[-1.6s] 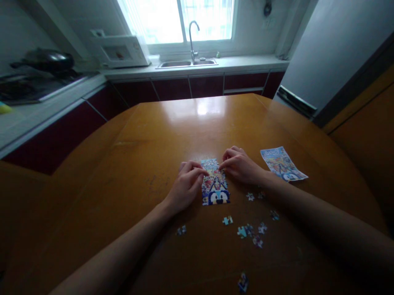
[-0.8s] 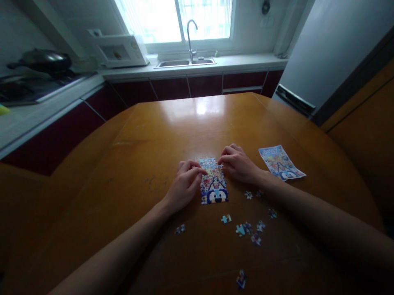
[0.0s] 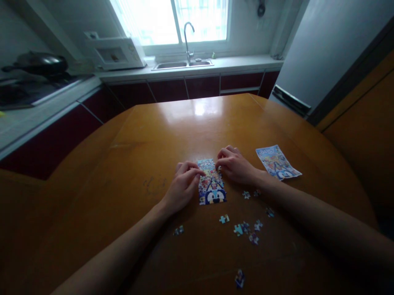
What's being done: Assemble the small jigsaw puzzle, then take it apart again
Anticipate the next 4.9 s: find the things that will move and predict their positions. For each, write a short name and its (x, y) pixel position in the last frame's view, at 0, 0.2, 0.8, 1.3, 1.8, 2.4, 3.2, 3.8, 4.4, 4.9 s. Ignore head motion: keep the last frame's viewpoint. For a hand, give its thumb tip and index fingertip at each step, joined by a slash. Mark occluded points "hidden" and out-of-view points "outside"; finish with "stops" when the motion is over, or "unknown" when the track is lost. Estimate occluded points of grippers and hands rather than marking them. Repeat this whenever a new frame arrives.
light blue jigsaw piece: hidden hidden (239, 171) (239, 171) (239, 171) (239, 171) (226, 163) (223, 158) stops
pale blue jigsaw piece: hidden (256, 181) (256, 181) (256, 181) (253, 181) (252, 180) (238, 171) stops
right hand: (221, 166)/(217, 171) (226, 154)/(219, 159) (254, 165)/(253, 167) (255, 171)/(253, 175) (255, 179)/(254, 181) (255, 183)/(254, 183) (227, 165)/(227, 163) (225, 159)/(224, 159) (226, 157)/(229, 159) (226, 158)/(226, 160)

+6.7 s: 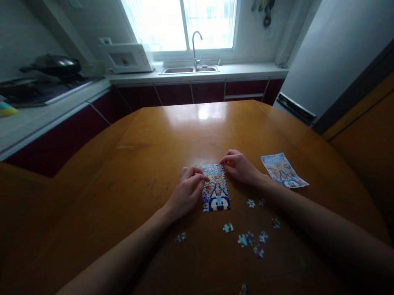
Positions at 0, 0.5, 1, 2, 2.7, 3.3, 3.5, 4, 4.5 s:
pale blue jigsaw piece: hidden hidden hidden (243, 178) (222, 164) stops
right hand: (223, 166)/(220, 167) (224, 164)/(220, 166) (226, 164)/(220, 170) (245, 179)/(246, 181) (223, 165)/(221, 166) (224, 166)/(220, 169) (224, 166)/(220, 169) (226, 162)/(221, 167) (230, 158)/(224, 163)

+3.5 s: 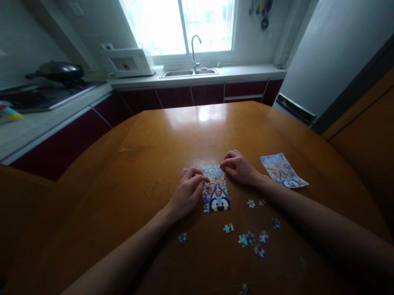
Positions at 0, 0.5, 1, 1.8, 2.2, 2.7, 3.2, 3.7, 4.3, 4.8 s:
left hand: (203, 181)/(210, 184) (203, 180)/(210, 183) (202, 180)/(209, 183) (203, 180)/(209, 183) (203, 179)/(209, 182) (205, 180)/(209, 183) (205, 180)/(210, 183) (205, 180)/(209, 183) (205, 181)/(210, 183) (211, 186)/(214, 187)
right hand: (224, 167)/(220, 170) (226, 163)/(221, 167) (230, 159)/(224, 164) (243, 246)/(244, 242) (246, 245)/(236, 243) (264, 197)/(257, 195) (262, 197)/(256, 196) (263, 208)/(257, 212) outside outside/(252, 291)

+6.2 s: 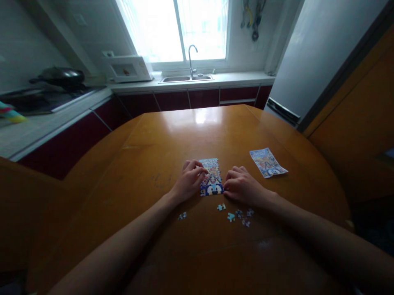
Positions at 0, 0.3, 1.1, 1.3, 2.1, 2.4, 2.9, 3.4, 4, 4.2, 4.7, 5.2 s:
blue multicolored jigsaw piece: (182, 216) (182, 216) (182, 216) (182, 216) (182, 216) (182, 216) (182, 216) (184, 214) (220, 213) stops
left hand: (205, 173)/(208, 175) (205, 173)/(208, 175) (205, 173)/(208, 175) (204, 172)/(208, 175) (204, 172)/(208, 174) (204, 172)/(208, 175) (207, 177)/(210, 173) (174, 219)/(177, 218) (224, 210)/(220, 217) (218, 181)/(221, 183) (213, 189)/(223, 186) (215, 195)/(226, 190)
right hand: (225, 193)/(225, 192) (229, 189)/(227, 192) (251, 165)/(245, 169) (255, 170)/(250, 172) (252, 199)/(251, 203) (250, 195)/(249, 199) (248, 172)/(247, 177) (255, 163)/(254, 167) (253, 166)/(252, 170) (252, 169)/(250, 171) (251, 170)/(250, 173) (250, 171)/(249, 175)

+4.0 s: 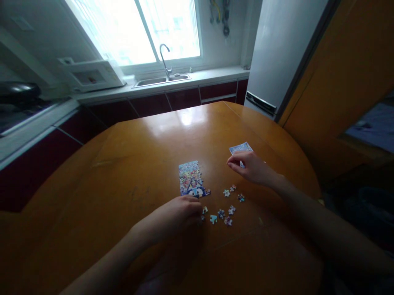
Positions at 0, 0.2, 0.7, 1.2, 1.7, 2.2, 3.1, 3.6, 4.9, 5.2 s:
left hand: (204, 215)/(201, 223) (195, 186)/(199, 187) (194, 195)/(203, 190) (197, 200)/(208, 193) (194, 195)/(204, 189) (192, 192)/(201, 187) (190, 189)/(198, 185) (190, 188)/(197, 181) (200, 202)/(208, 194) (193, 195)/(203, 187)
right hand: (229, 164)/(229, 168) (229, 167)/(228, 170) (229, 168)/(229, 172) (227, 169)/(227, 173) (227, 169)/(227, 174) (224, 186)/(223, 189) (226, 185)/(225, 186) (227, 179)/(227, 182) (231, 168)/(230, 172) (234, 175)/(232, 178)

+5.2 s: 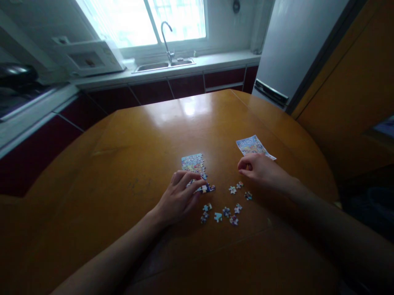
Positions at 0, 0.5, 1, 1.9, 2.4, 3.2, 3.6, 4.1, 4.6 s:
blue multicolored jigsaw piece: (204, 217) (204, 218) (208, 226) stops
pink and purple jigsaw piece: (234, 220) (234, 220) (234, 220) (234, 220) (234, 222) (227, 170) (224, 168) (211, 179) (209, 183)
left hand: (196, 191)/(207, 183) (207, 226)/(206, 217) (212, 242)/(214, 226) (205, 214)/(209, 209) (202, 207)/(207, 205) (203, 196)/(208, 194) (204, 196)/(210, 193) stops
right hand: (241, 171)/(239, 174) (239, 171)/(239, 173) (237, 175)/(237, 177) (228, 207)/(231, 205) (234, 224)/(235, 228) (228, 172)/(223, 172) (224, 168)/(224, 168) (211, 178)/(211, 179) (211, 183)/(213, 184)

